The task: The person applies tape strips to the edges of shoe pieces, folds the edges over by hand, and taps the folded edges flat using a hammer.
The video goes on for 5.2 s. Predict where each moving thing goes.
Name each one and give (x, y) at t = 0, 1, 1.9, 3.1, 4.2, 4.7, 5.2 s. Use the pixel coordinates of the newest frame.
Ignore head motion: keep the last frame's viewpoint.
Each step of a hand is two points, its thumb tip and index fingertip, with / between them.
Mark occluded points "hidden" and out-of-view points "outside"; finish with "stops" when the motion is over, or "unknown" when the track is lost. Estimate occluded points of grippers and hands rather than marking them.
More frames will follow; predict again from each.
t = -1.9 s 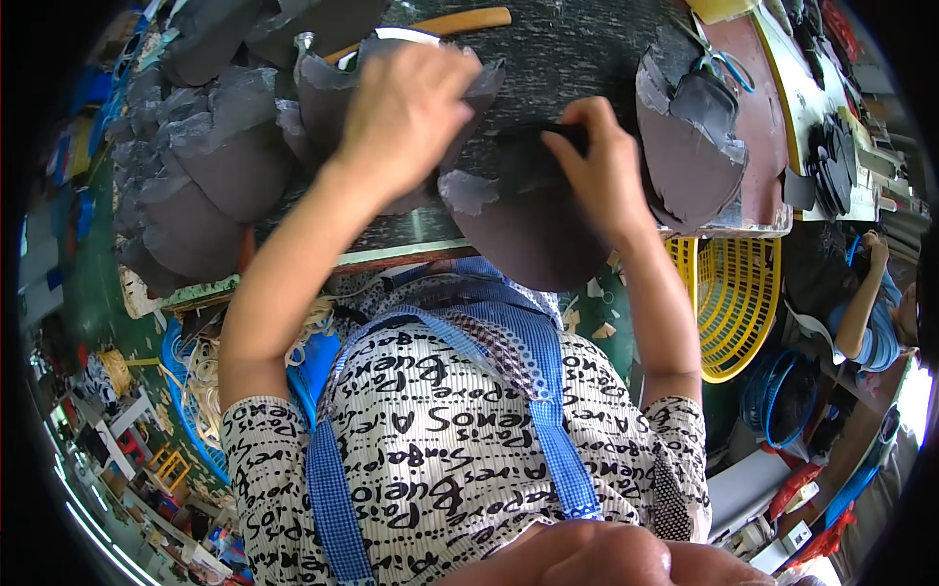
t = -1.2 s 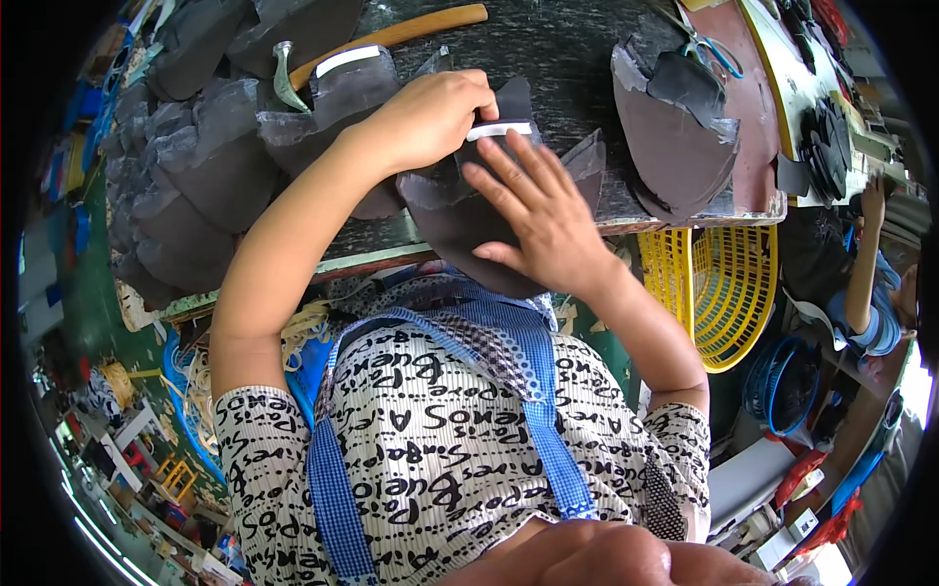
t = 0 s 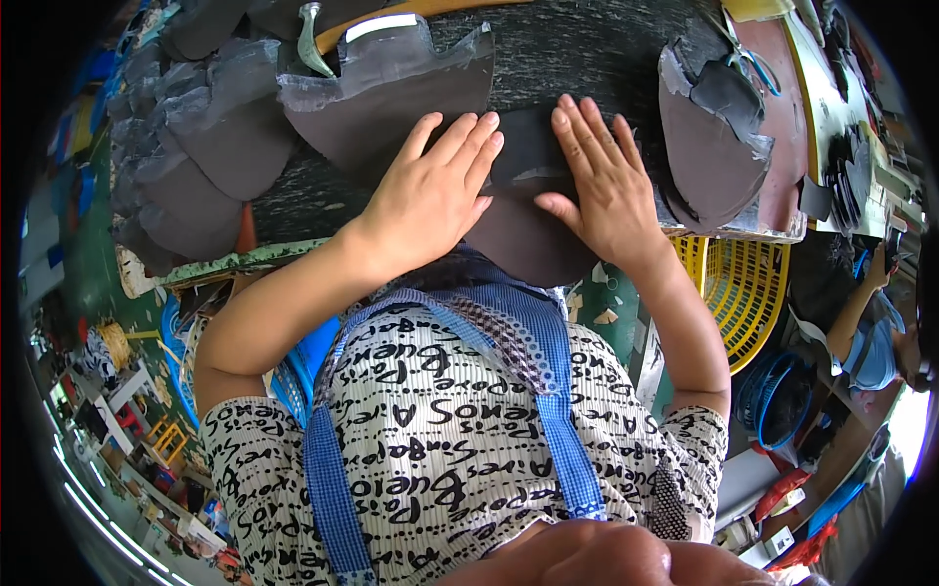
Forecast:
wooden-handled hammer: (396, 12) (396, 12) (396, 12) (465, 6) (548, 207) (552, 159) (544, 152)
dark brown shoe upper piece: (381, 105) (498, 198) (503, 202) outside (446, 217) (451, 211) (443, 210)
left hand: (476, 190)/(490, 131) (464, 99)/(487, 81) (460, 180)/(467, 127) (334, 9)/outside (466, 145)/(481, 127) (460, 170)/(480, 152) (466, 171)/(474, 153)
right hand: (531, 197)/(559, 110) (456, 227)/(460, 152) (508, 182)/(520, 115) (486, 24)/outside (543, 207)/(549, 177) (540, 164)/(547, 149) (528, 162)/(545, 155)

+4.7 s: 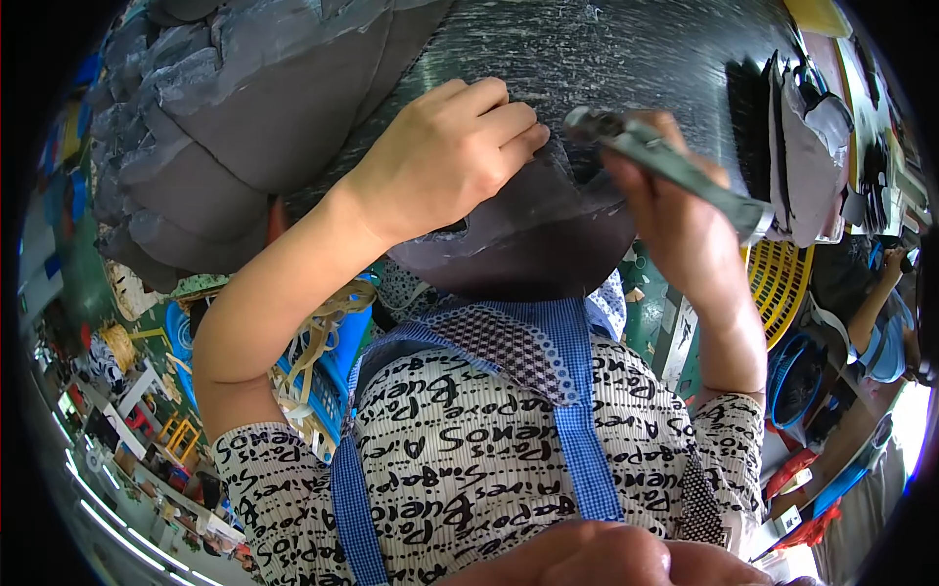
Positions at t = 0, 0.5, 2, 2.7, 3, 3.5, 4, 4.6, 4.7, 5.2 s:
wooden-handled hammer: (660, 168) (652, 158) (431, 155) (424, 193) (413, 190) (324, 239) (397, 186) (458, 208) (540, 175) (739, 108)
dark brown shoe upper piece: (521, 220) (520, 222) (504, 233) (492, 236) (496, 233) (502, 231) (502, 234) (495, 233) (494, 238) (656, 38)
left hand: (506, 156)/(530, 135) (514, 157)/(526, 137) (460, 190)/(466, 162) (461, 165)/(453, 147) (466, 172)/(455, 153) (470, 172)/(446, 158) (472, 181)/(456, 168) (468, 175)/(446, 159) (470, 170)/(464, 153) outside
right hand: (607, 155)/(618, 140) (594, 153)/(616, 146) (510, 136)/(522, 119) (508, 146)/(523, 133) (502, 135)/(520, 118) (508, 111)/(523, 97) (486, 132)/(512, 114) (497, 151)/(524, 135) (544, 156)/(560, 141) (649, 110)/(672, 114)

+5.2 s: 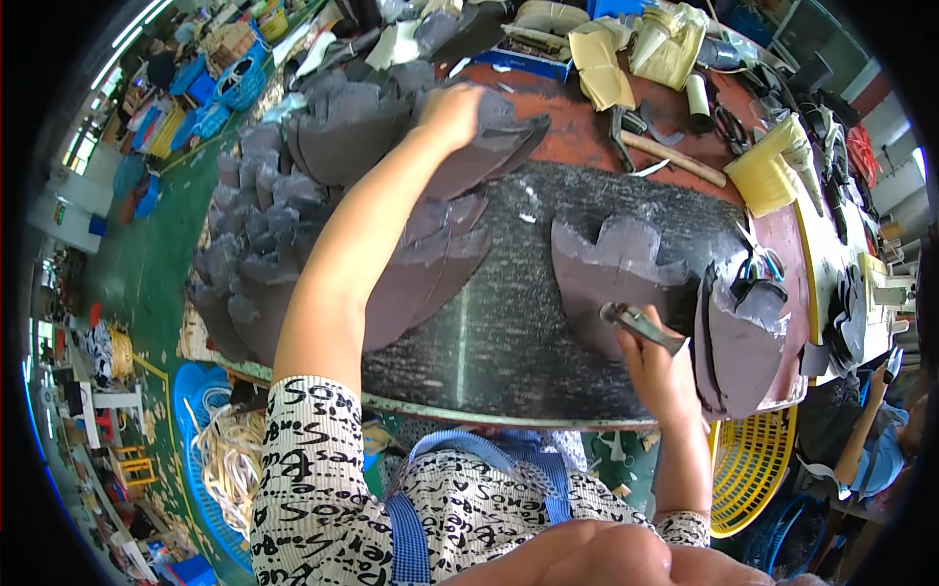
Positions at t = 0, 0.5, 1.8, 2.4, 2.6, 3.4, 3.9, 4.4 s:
wooden-handled hammer: (646, 331) (641, 316) (615, 365) (619, 345) (619, 343) (604, 332) (568, 319) (551, 324)
dark brown shoe upper piece: (484, 144) (468, 142) (507, 397) (509, 402) stops
left hand: (476, 124)/(480, 92) (461, 131)/(461, 103) (524, 342)/(539, 328) (518, 350)/(539, 334) (520, 349)/(535, 328) (507, 355)/(516, 338) (483, 352)/(488, 347) (477, 359)/(479, 347)
right hand: (620, 332)/(636, 333) (616, 313)/(632, 315) (578, 367)/(584, 353) (578, 349)/(580, 333) (573, 350)/(577, 339) (555, 342)/(563, 324) (533, 338)/(538, 322) (516, 339)/(524, 321)

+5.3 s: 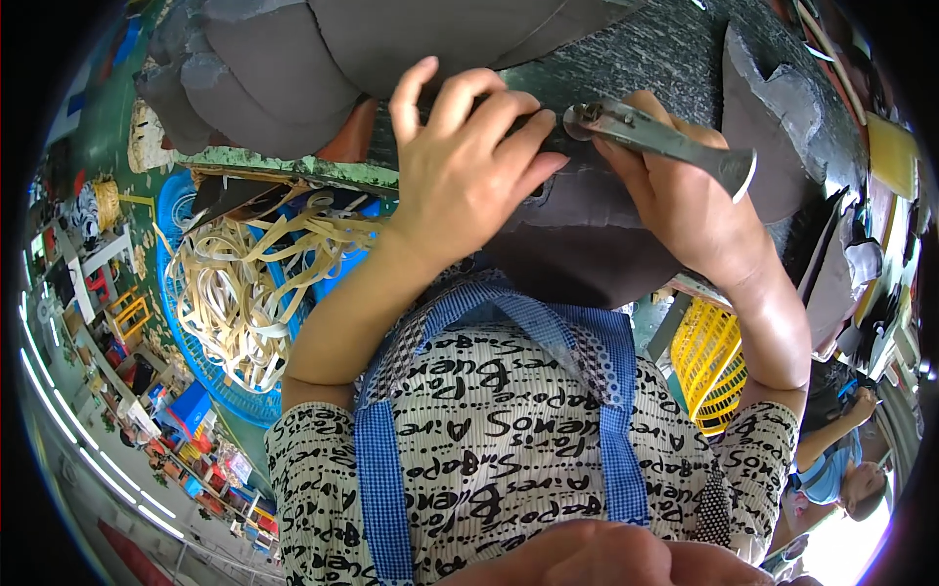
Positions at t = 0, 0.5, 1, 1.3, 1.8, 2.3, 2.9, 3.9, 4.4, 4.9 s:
wooden-handled hammer: (660, 142) (654, 149) (682, 142) (658, 136) (655, 132) (799, 265) (754, 197) (770, 157) (845, 237) (740, 217)
dark brown shoe upper piece: hidden hidden hidden hidden hidden hidden outside outside (616, 278) (590, 216)
dark brown shoe upper piece: (580, 227) (577, 224) (592, 224) (585, 221) (587, 224) (637, 199) (789, 130) stops
left hand: (549, 160)/(551, 137) (547, 164)/(539, 132) (569, 154)/(560, 139) (565, 155)/(557, 147) (567, 157)/(555, 154) (661, 133)/(677, 112) outside outside (680, 178)/(716, 163) (626, 138)/(656, 130)
right hand: (604, 145)/(613, 125) (603, 152)/(603, 137) (629, 143)/(647, 134) (614, 129)/(631, 119) (611, 141)/(626, 122) (742, 241)/(751, 223) (735, 176)/(752, 192) (745, 145)/(754, 147) (810, 197)/(812, 180) (695, 197)/(710, 193)

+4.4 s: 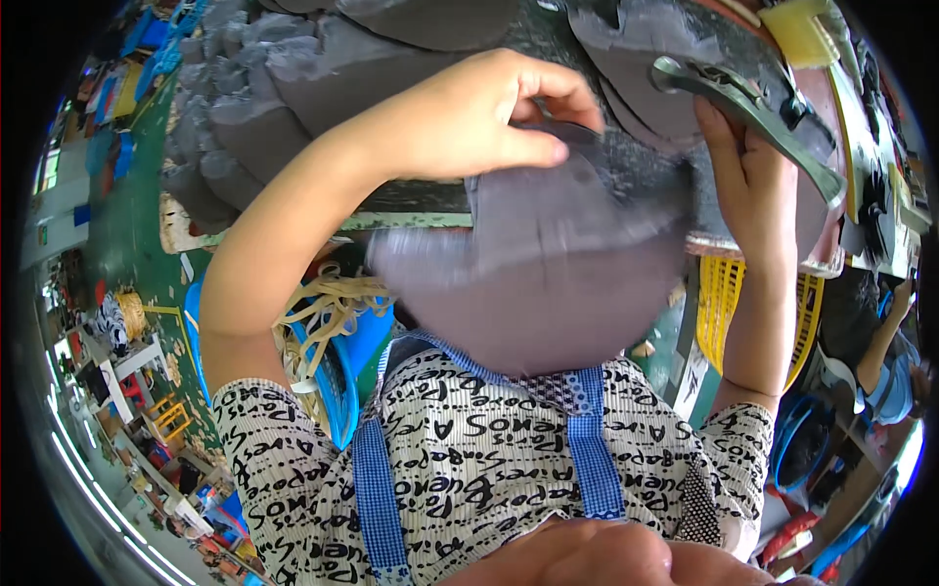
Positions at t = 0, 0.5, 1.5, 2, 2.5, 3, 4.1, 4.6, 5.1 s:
wooden-handled hammer: (745, 120) (645, 165) (620, 153) (613, 126) (580, 117) (557, 120) (573, 108) (550, 121) (559, 99)
dark brown shoe upper piece: (536, 256) (520, 221) (524, 222) (528, 219) (516, 218) (521, 221) stops
left hand: (550, 153)/(582, 127) (529, 150)/(549, 132) (527, 159)/(533, 142) (504, 165)/(514, 144) (483, 169)/(487, 149) (482, 180)/(481, 162) (492, 165)/(477, 151) (493, 170)/(482, 157) (489, 168)/(482, 164)
right hand: (689, 106)/(688, 93) (596, 169)/(610, 159) (582, 141)/(599, 138) (565, 138)/(573, 111) (537, 141)/(535, 122) (516, 140)/(523, 121) (524, 119)/(518, 99) (506, 139)/(522, 120) (498, 112)/(504, 93)

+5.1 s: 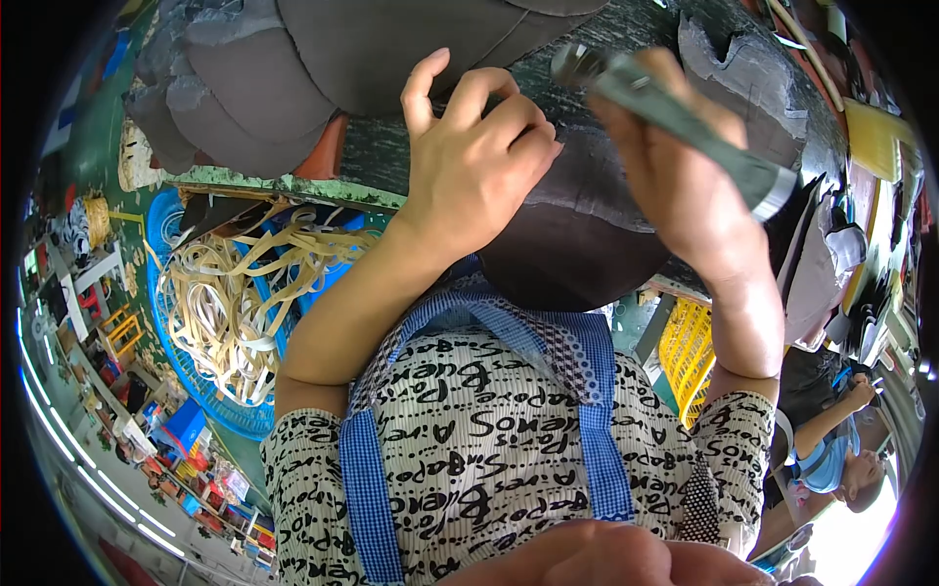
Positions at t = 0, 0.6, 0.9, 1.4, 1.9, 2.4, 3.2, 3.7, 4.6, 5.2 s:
wooden-handled hammer: (675, 122) (628, 131) (711, 174) (750, 172) (784, 201) (687, 211) (696, 178) (681, 169) (628, 138) (638, 129)
dark brown shoe upper piece: (578, 220) (568, 219) (562, 225) (745, 118) stops
dark brown shoe upper piece: hidden hidden outside outside (543, 210) (539, 221) (549, 226) (552, 227) stops
left hand: (546, 146)/(541, 141) (546, 147)/(535, 132) (559, 129)/(566, 127) outside (587, 158)/(615, 149) (583, 155)/(607, 141) (580, 157)/(595, 141) (558, 150)/(576, 132) (519, 161)/(512, 148) (523, 159)/(518, 139)
right hand: (599, 101)/(614, 83) (591, 130)/(606, 119) (658, 176)/(676, 159) (725, 158)/(731, 153) (739, 174)/(746, 168) (641, 197)/(660, 199) (647, 164)/(667, 160) (626, 161)/(643, 142) (575, 146)/(587, 118) (567, 132)/(574, 104)

